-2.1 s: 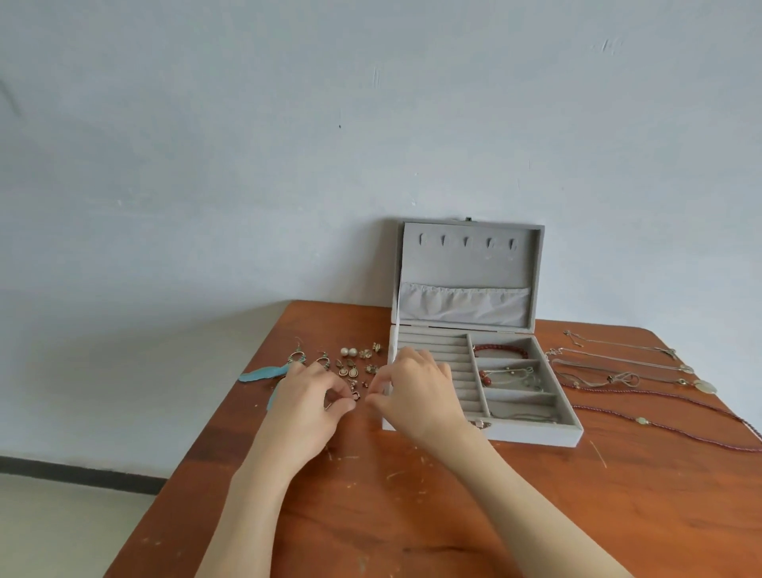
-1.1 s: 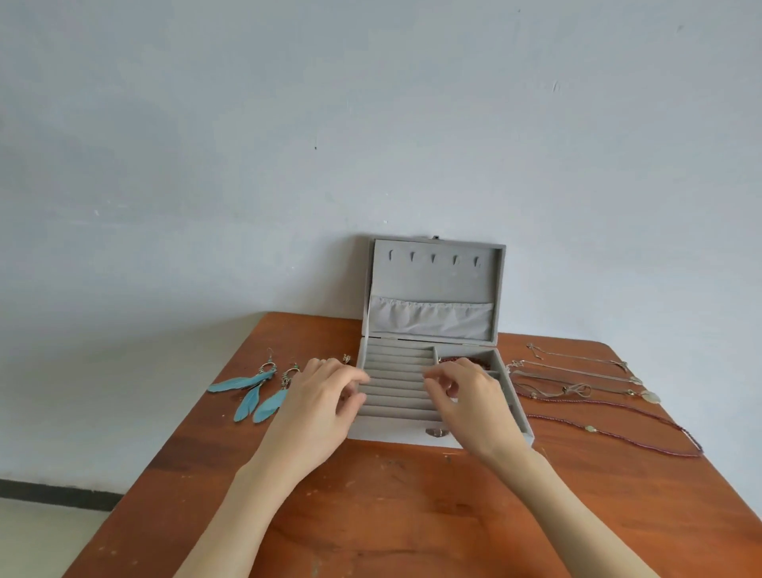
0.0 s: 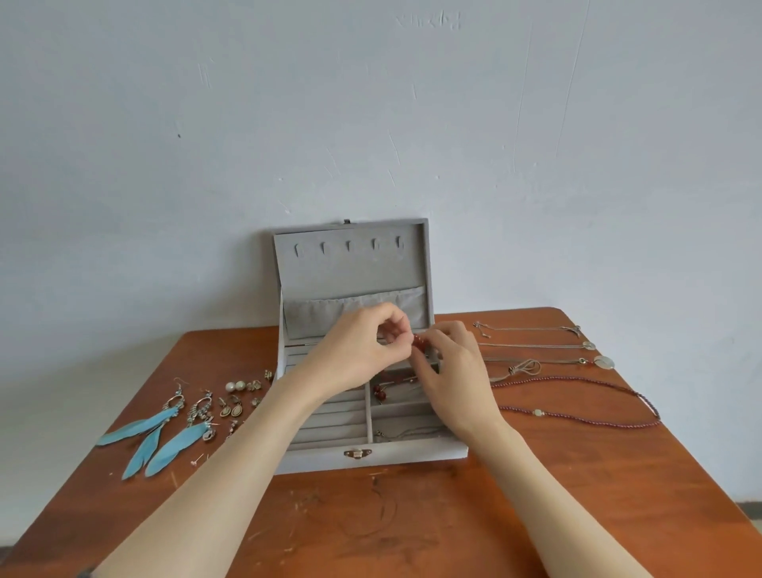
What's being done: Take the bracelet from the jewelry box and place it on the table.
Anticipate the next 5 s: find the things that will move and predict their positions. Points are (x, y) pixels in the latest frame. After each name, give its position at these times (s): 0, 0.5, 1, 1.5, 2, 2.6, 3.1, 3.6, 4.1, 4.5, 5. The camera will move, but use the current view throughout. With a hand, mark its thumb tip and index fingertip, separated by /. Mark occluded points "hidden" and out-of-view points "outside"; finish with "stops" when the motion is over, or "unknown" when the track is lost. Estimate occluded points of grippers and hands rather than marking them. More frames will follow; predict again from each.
red bead bracelet: (418, 342) (321, 469) (272, 519) (270, 523) (282, 539) stops
white cord bracelet with red bead: (391, 386) (391, 386) (391, 386) (391, 386) (397, 387) (402, 381) (395, 416) (389, 460) (402, 467) (399, 483) (405, 479)
left hand: (412, 335)/(412, 337) (314, 436)/(318, 426) (261, 484)/(266, 472) (262, 466)/(265, 457) (365, 386)/(370, 378) (397, 364)/(399, 344) (371, 406)/(382, 403) (385, 429)/(394, 434) (383, 453)/(383, 459) (380, 465)/(374, 468) (388, 458)/(375, 446)
right hand: (406, 346)/(410, 342) (345, 448)/(353, 445) (312, 477)/(307, 471) (315, 462)/(326, 470) (439, 365)/(436, 367) (412, 350)/(415, 351) (414, 391)/(410, 397) (411, 462)/(400, 479) (416, 481)/(418, 499) (420, 473)/(421, 487) (431, 469)/(430, 468)

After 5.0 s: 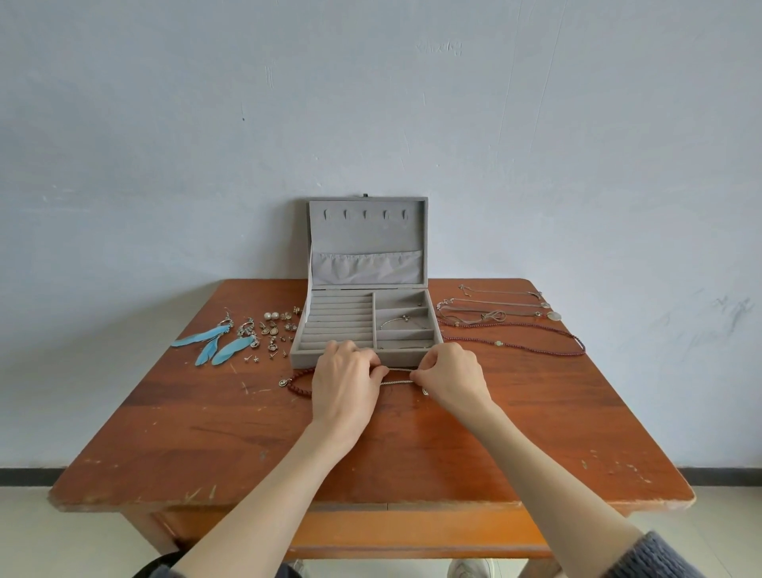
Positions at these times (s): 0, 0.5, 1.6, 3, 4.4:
thin silver charm bracelet: (401, 318) (401, 318) (407, 317) (368, 325) (305, 414)
left hand: (388, 356)/(379, 352) (392, 363)/(380, 355) (387, 312)/(379, 310) (374, 342)/(376, 340) (299, 376)/(290, 378)
right hand: (417, 369)/(417, 370) (412, 368)/(403, 366) (421, 313)/(417, 312) (368, 303)/(367, 302) (347, 375)/(345, 377)

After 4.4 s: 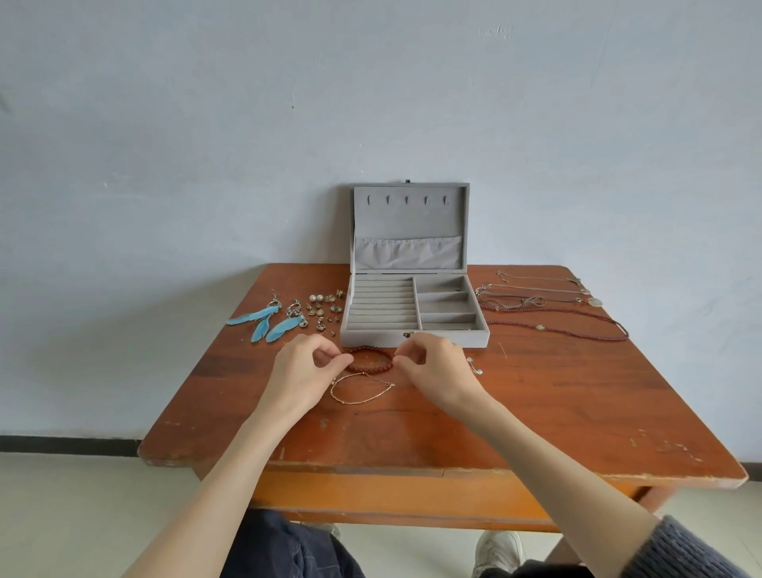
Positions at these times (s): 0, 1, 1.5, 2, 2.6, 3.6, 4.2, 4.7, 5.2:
silver chain bracelet: hidden (451, 334) (455, 313) (452, 304) (460, 314) (446, 377) (447, 392) (448, 392) (444, 400)
left hand: (352, 353)/(343, 355) (452, 322)/(448, 321) (458, 287)/(458, 294) (470, 264)/(471, 271) (473, 279)/(475, 278) (428, 367)/(421, 368) (431, 379)/(423, 378) (429, 374)/(425, 377) (358, 328)/(364, 327)
right hand: (397, 353)/(394, 355) (463, 314)/(459, 317) (473, 299)/(457, 297) (456, 303)/(449, 303) (447, 338)/(443, 336) (467, 364)/(478, 381) (469, 390)/(487, 400) (473, 386)/(488, 394) (400, 320)/(412, 337)

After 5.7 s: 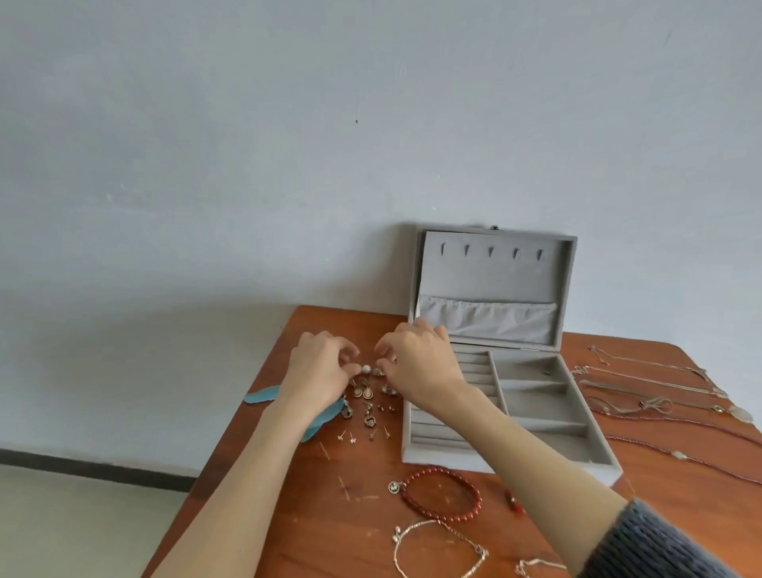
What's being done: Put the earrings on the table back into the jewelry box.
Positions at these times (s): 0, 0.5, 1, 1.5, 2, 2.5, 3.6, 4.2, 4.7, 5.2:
pearl stud earring: (366, 369) (402, 352) (442, 333) (433, 351) (437, 355) hidden hidden (440, 359) stops
pearl stud earring: (376, 371) (363, 366) (450, 332) (448, 351) (448, 355) (446, 357) hidden (447, 358) stops
gold-trimmed stud earring: hidden hidden hidden hidden hidden hidden (370, 346) (433, 336) (469, 355) (470, 361)
gold-trimmed stud earring: hidden hidden hidden hidden hidden hidden (389, 363) (478, 338) (482, 350) (478, 360)
left hand: (362, 358)/(360, 348) (347, 342)/(351, 341) (435, 328)/(447, 318) (419, 377)/(431, 366) (436, 358)/(438, 352) (432, 368)/(438, 362) (372, 342)/(376, 338) (429, 330)/(441, 330) (463, 342)/(475, 342) (468, 346)/(475, 344)
right hand: (380, 349)/(374, 340) (359, 352)/(358, 352) (451, 331)/(444, 330) (449, 347)/(441, 348) (448, 351)/(447, 348) (448, 352)/(445, 351) (389, 351)/(391, 347) (476, 341)/(470, 340) (486, 347)/(481, 347) (478, 353)/(477, 352)

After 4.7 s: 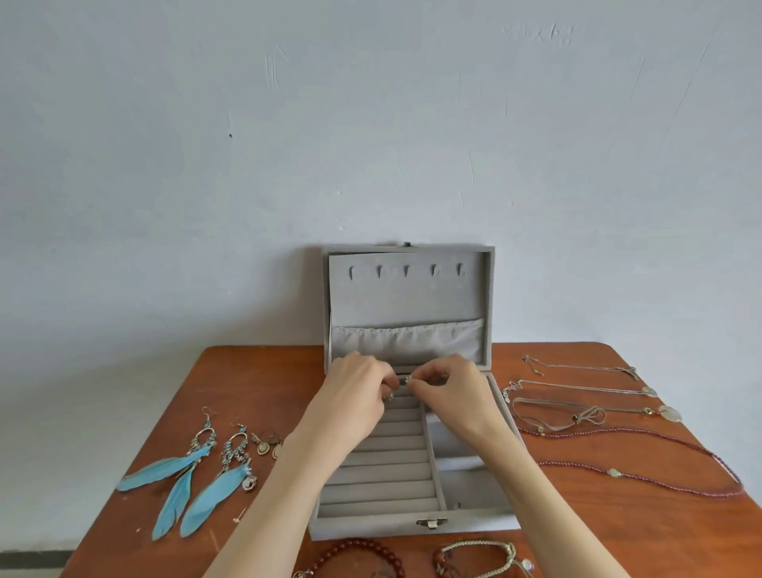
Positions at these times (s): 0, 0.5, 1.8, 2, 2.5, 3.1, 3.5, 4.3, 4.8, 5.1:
oval drop earring: (262, 446) (262, 446) (262, 446) (262, 446) (281, 439) (308, 429) (370, 445) (365, 417) stops
oval drop earring: (277, 449) (277, 449) (277, 449) (277, 449) (269, 446) (344, 426) (386, 434) (384, 422) stops
left hand: (385, 374)/(401, 371) (393, 377)/(401, 372) (264, 380)/(266, 372) (251, 400)/(254, 390) (262, 418)/(272, 411) (313, 416)/(319, 413) (367, 421)/(380, 425) (361, 384)/(365, 384) (362, 383)/(365, 380) (364, 383)/(361, 375)
right hand: (411, 377)/(407, 376) (405, 383)/(404, 381) (320, 391)/(319, 374) (282, 407)/(281, 400) (269, 424)/(272, 424) (337, 406)/(334, 414) (387, 416)/(383, 419) (375, 399)/(377, 416) (378, 391)/(375, 399) (382, 389)/(378, 398)

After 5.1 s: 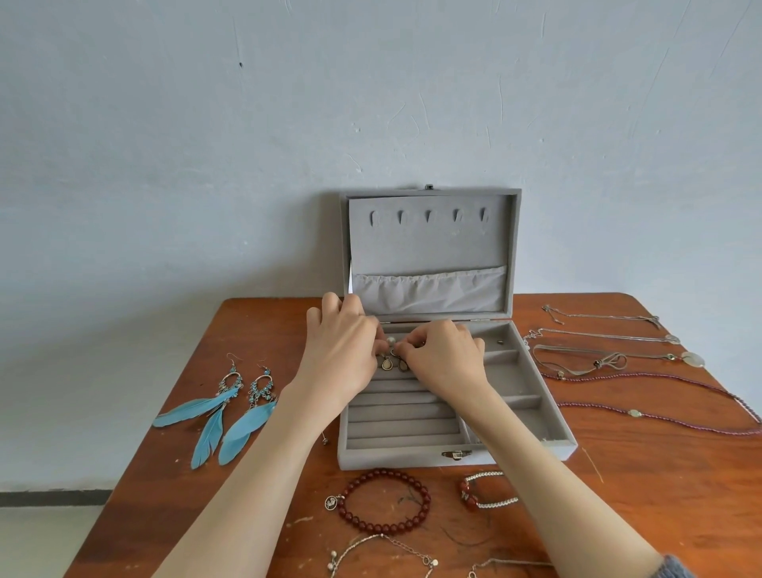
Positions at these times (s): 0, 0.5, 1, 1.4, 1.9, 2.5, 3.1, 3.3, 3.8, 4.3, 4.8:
small round stud earring: hidden hidden hidden hidden hidden hidden hidden (312, 389) (364, 366) (412, 345) (418, 347)
small round stud earring: hidden hidden hidden hidden hidden hidden (321, 388) (320, 388) (415, 341) (435, 343) (427, 343)
left hand: (385, 330)/(381, 323) (378, 333)/(381, 323) (394, 323)/(392, 319) (392, 335)/(393, 332) (397, 346)/(398, 336) (336, 355)/(333, 325) (306, 367)/(313, 349) (315, 368)/(321, 352) (331, 372)/(331, 369) (409, 334)/(413, 333) (408, 335)/(415, 332)
right hand: (402, 336)/(398, 345) (402, 335)/(399, 338) (407, 343)/(393, 326) (400, 347)/(386, 331) (394, 348)/(382, 338) (375, 361)/(379, 351) (322, 374)/(329, 364) (321, 368)/(325, 363) (415, 332)/(413, 336) (432, 333)/(428, 336) (427, 338)/(423, 337)

